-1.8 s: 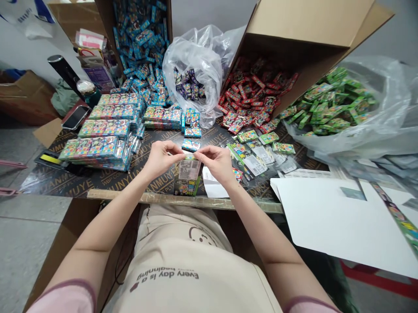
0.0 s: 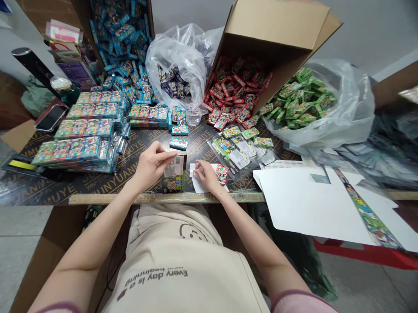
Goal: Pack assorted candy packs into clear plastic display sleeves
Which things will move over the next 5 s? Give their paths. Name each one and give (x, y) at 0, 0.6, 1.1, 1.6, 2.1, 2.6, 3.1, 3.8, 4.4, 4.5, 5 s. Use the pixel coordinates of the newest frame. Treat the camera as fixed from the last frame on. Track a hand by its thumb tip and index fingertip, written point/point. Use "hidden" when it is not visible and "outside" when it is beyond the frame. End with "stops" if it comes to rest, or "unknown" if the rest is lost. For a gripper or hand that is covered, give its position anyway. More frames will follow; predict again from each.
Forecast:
filled printed plastic sleeve: (174, 173) (173, 160) stops
white sticker sheet: (202, 179) (206, 177) (211, 167) (206, 181) (206, 175) (204, 174) (205, 181) (206, 177) (202, 183) (206, 183) (212, 187)
left hand: (172, 157)/(178, 154) (196, 174)/(195, 158) (200, 174)/(197, 162) (194, 178)/(190, 170) (189, 170)/(182, 159) (192, 173)/(189, 168) (187, 163)/(186, 169) (192, 163)/(187, 163) (190, 170)/(186, 167) (193, 170)/(188, 168) (200, 170)/(195, 169)
right hand: (195, 170)/(193, 168) (219, 170)/(218, 156) (224, 167)/(225, 159) (218, 171)/(219, 165) (213, 177)/(212, 168) (211, 178)/(210, 172) (221, 166)/(220, 174) (208, 160)/(206, 157) (224, 146)/(220, 145) (212, 151)/(214, 139) (200, 162)/(196, 148)

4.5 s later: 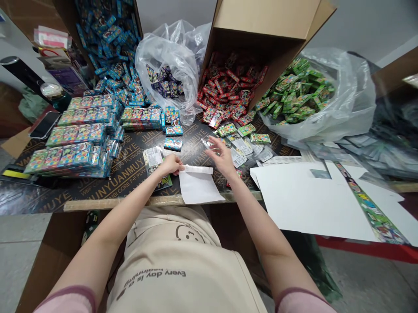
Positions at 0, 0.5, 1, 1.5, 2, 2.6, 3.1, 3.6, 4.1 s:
filled printed plastic sleeve: (156, 166) (156, 166) (156, 166) (152, 172) (123, 190) hidden hidden hidden hidden
left hand: (187, 171)/(182, 169) (193, 170)/(188, 170) (190, 168)/(187, 169) (153, 155)/(147, 146) (158, 155)/(159, 151) (159, 167)/(157, 167) (166, 166)/(163, 158) (114, 152)/(112, 152) (155, 168)/(160, 164)
right hand: (204, 151)/(206, 138) (193, 163)/(189, 149) (210, 156)/(215, 144) (196, 169)/(200, 151) (197, 147)/(212, 123) (154, 158)/(162, 127) (157, 153)/(179, 118) (176, 157)/(195, 134) (159, 162)/(171, 129)

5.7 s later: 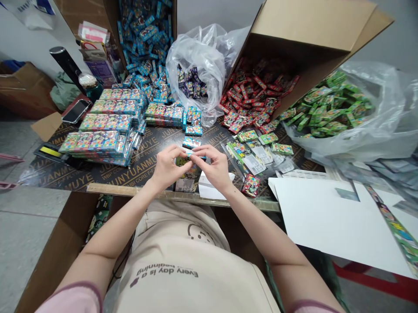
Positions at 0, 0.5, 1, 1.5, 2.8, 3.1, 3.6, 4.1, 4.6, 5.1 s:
filled printed plastic sleeve: (186, 175) (189, 173) (171, 112) (170, 103) (165, 106) stops
clear sleeve with printed card: hidden hidden hidden hidden (234, 157) (233, 157) (193, 154) (182, 179) (190, 184) (175, 202)
left hand: (190, 159)/(187, 160) (190, 160)/(187, 153) (162, 124)/(163, 117) (171, 116)/(174, 107) (190, 170)/(180, 152) (189, 169)/(182, 151) (199, 169)/(181, 140) (183, 169)/(192, 172) (187, 198)/(191, 174) (181, 185)/(180, 179)
right hand: (192, 156)/(191, 158) (193, 147)/(197, 138) (203, 153)/(207, 146) (204, 152)/(208, 143) (222, 156)/(234, 146) (230, 161)/(230, 153) (200, 161)/(193, 148) (194, 185)/(180, 165) (189, 188)/(195, 184) (192, 177)/(197, 155)

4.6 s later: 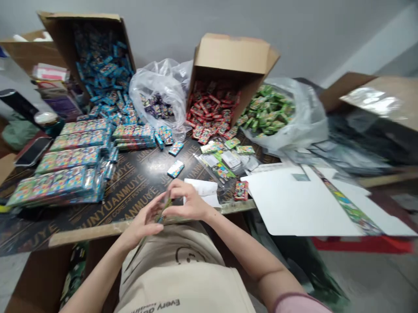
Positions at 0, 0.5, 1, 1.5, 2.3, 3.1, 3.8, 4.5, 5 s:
white sticker sheet: (204, 191) (204, 191) (204, 191) (204, 191) (204, 191) (204, 191) (241, 178) (194, 181) (193, 178)
clear sleeve with printed card: (165, 207) (151, 230) (161, 213) (169, 184) (167, 190) (166, 194) (158, 193) (142, 197) (138, 195)
blue candy pack: (176, 169) (176, 169) (176, 169) (176, 169) (176, 169) (176, 169) (176, 169) (176, 169) (162, 181)
left hand: (163, 224)/(166, 195) (156, 210)/(157, 202) (158, 197)/(154, 209) (164, 197)/(165, 191) (158, 174)/(157, 171) (167, 183)/(163, 184) (147, 185)/(144, 185) (121, 197)/(114, 193) (149, 208)/(161, 191)
right hand: (161, 214)/(168, 206) (164, 200)/(166, 177) (163, 192)/(162, 194) (169, 181)/(173, 173) (174, 170)/(171, 168) (169, 179)/(170, 179) (241, 187)/(239, 174) (175, 180)/(179, 163) (161, 193)/(165, 165)

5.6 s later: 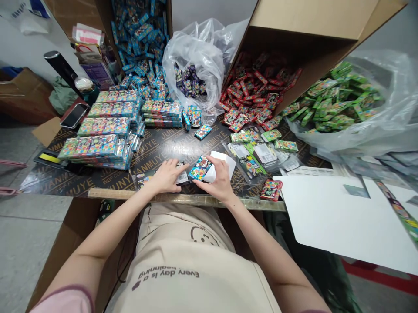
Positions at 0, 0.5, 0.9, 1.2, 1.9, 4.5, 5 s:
clear sleeve with printed card: (162, 177) (166, 176) (166, 176) (171, 177) (179, 149) (166, 164) (164, 164)
blue candy pack: (200, 169) (195, 182) (197, 179) (203, 166) (200, 143) hidden hidden
left hand: (180, 186)/(188, 165) (177, 187)/(195, 163) (177, 188)/(193, 161) (180, 190)/(197, 163) (190, 162)/(195, 130) (189, 164)/(189, 154) (186, 166)/(187, 155)
right hand: (196, 179)/(204, 156) (196, 196)/(192, 171) (198, 192)/(191, 167) (201, 179)/(198, 158) (197, 162)/(202, 136) unknown

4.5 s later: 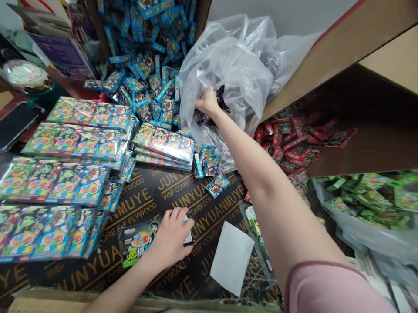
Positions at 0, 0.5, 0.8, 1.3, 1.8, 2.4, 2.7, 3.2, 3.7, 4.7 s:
clear sleeve with printed card: (155, 241) (152, 239) (152, 241) (146, 273) outside (157, 302) outside (153, 282) outside (158, 287)
bunch of purple candy packs: hidden (241, 175) (228, 226) (230, 230) stops
purple candy pack: hidden hidden (210, 201) (195, 201) outside outside outside hidden hidden hidden
red candy pack: hidden hidden hidden hidden hidden hidden hidden (259, 195) outside outside
left hand: (189, 245)/(192, 226) (185, 248)/(189, 230) (190, 243)/(190, 218) (181, 289)/(184, 260) outside outside/(187, 276) outside/(191, 280) (163, 298)/(193, 278) outside/(214, 289) (165, 296)/(183, 264)

